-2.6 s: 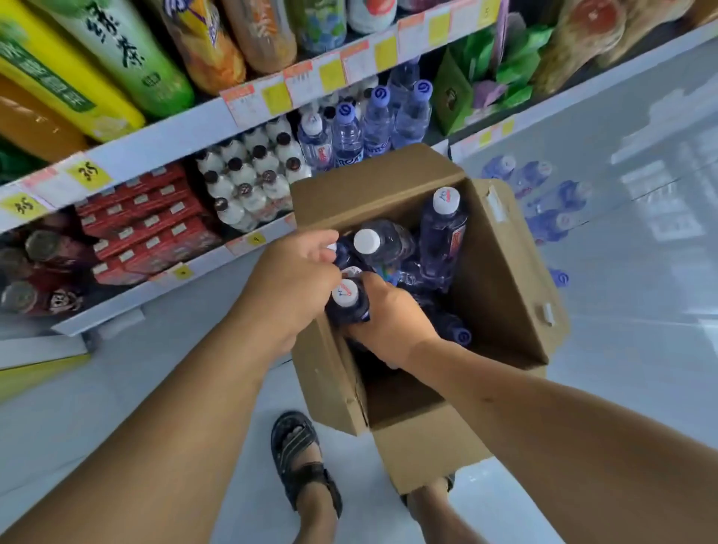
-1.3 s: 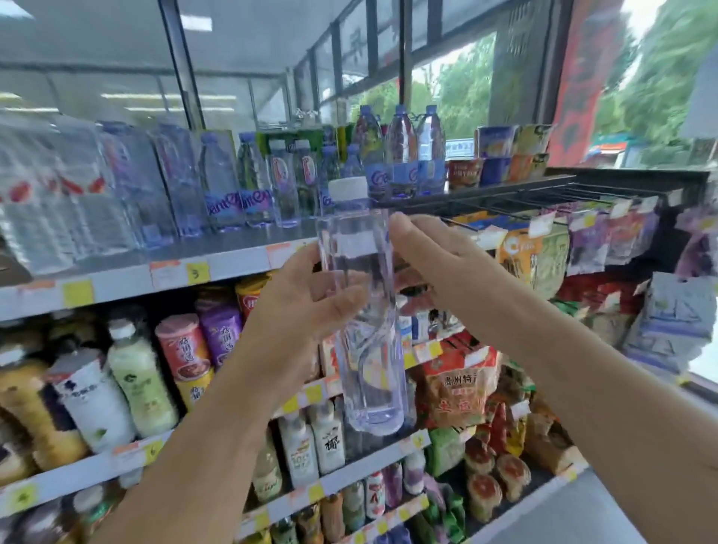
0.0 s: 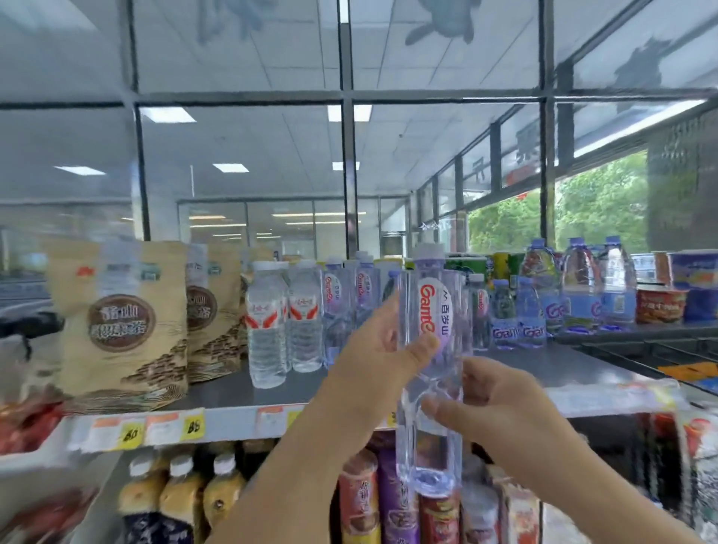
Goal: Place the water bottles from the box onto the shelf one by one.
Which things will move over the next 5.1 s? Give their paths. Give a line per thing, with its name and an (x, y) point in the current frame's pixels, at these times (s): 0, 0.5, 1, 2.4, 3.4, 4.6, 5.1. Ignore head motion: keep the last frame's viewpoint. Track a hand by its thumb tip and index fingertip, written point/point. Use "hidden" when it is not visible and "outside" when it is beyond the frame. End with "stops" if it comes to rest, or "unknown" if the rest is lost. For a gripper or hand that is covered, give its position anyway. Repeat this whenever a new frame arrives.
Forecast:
tall white-capped Ganten bottle: (430, 370) (376, 320) (366, 314) hidden hidden (367, 308) (367, 308)
tall white-capped Ganten bottle: outside outside outside outside outside outside (435, 486)
left hand: (445, 334)/(418, 292) (338, 343)/(329, 314) (344, 332)/(338, 307) outside outside outside (443, 481)/(439, 440)
right hand: (424, 403)/(436, 404) (368, 339)/(381, 339) (362, 331)/(366, 321) outside outside outside outside/(423, 478)

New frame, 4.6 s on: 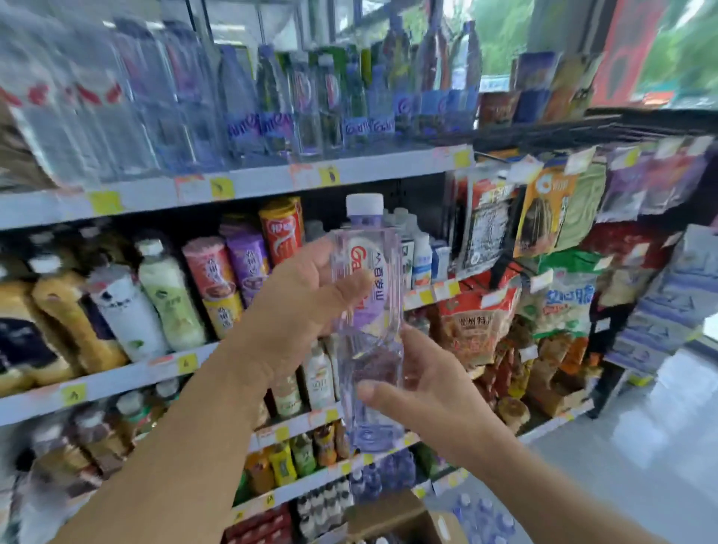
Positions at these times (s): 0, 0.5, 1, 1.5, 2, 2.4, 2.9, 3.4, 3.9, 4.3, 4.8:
tall white-capped Ganten bottle: (368, 325) (184, 168) (157, 52) (152, 109) (152, 106) stops
red-and-white label Wahaha bottle: (398, 518) (398, 518) (398, 518) (398, 518) (398, 518) (398, 518) (398, 518) (398, 518) outside outside (409, 493)
left hand: (377, 276)/(373, 249) (198, 170)/(211, 155) (128, 33)/outside (119, 132)/(128, 87) (141, 140)/(143, 95) (142, 124)/(127, 83) (252, 230)/(247, 196) (363, 444)/(365, 423) (367, 542)/(364, 520) outside/(369, 526) (418, 508)/(397, 461)
right hand: (351, 381)/(365, 326) (190, 243)/(205, 194) (146, 107)/(163, 90) (143, 143)/(159, 134) (147, 139)/(156, 120) (144, 132)/(170, 102) (278, 236)/(274, 214) (386, 464)/(380, 447) outside/(384, 536) outside/(390, 543) (398, 468)/(416, 465)

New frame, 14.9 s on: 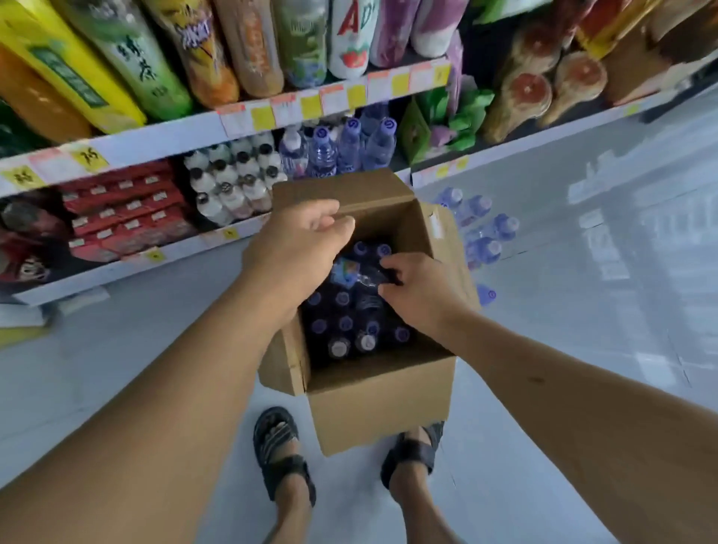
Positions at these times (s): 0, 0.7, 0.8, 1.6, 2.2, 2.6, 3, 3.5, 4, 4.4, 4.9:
left hand: (363, 211)/(348, 196) (339, 235)/(333, 225) (337, 235)/(332, 224) unknown
right hand: (383, 281)/(382, 255) (356, 284)/(351, 248) (352, 283)/(353, 250) unknown

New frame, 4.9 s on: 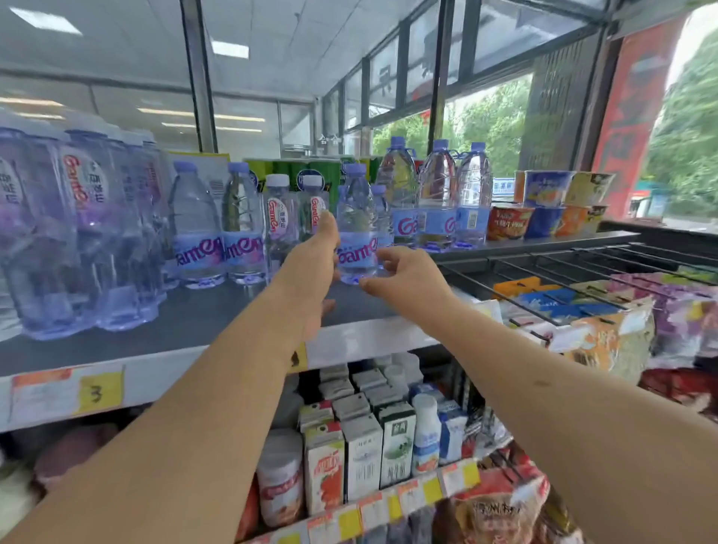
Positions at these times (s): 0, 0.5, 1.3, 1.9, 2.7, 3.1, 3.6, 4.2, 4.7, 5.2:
blue-capped, blue-label Ganten bottle: outside outside outside outside outside outside (413, 504) (345, 303) (232, 220) (188, 242)
left hand: (326, 211)/(344, 239) (351, 419)/(362, 414) outside outside outside outside outside/(440, 510) (341, 318)/(312, 275) (208, 223)/(200, 184) (152, 277)/(162, 246)
right hand: (361, 284)/(371, 260) (402, 507)/(401, 446) outside outside outside outside outside/(433, 365) (345, 437)/(337, 344) (179, 289)/(225, 258) (168, 286)/(201, 258)

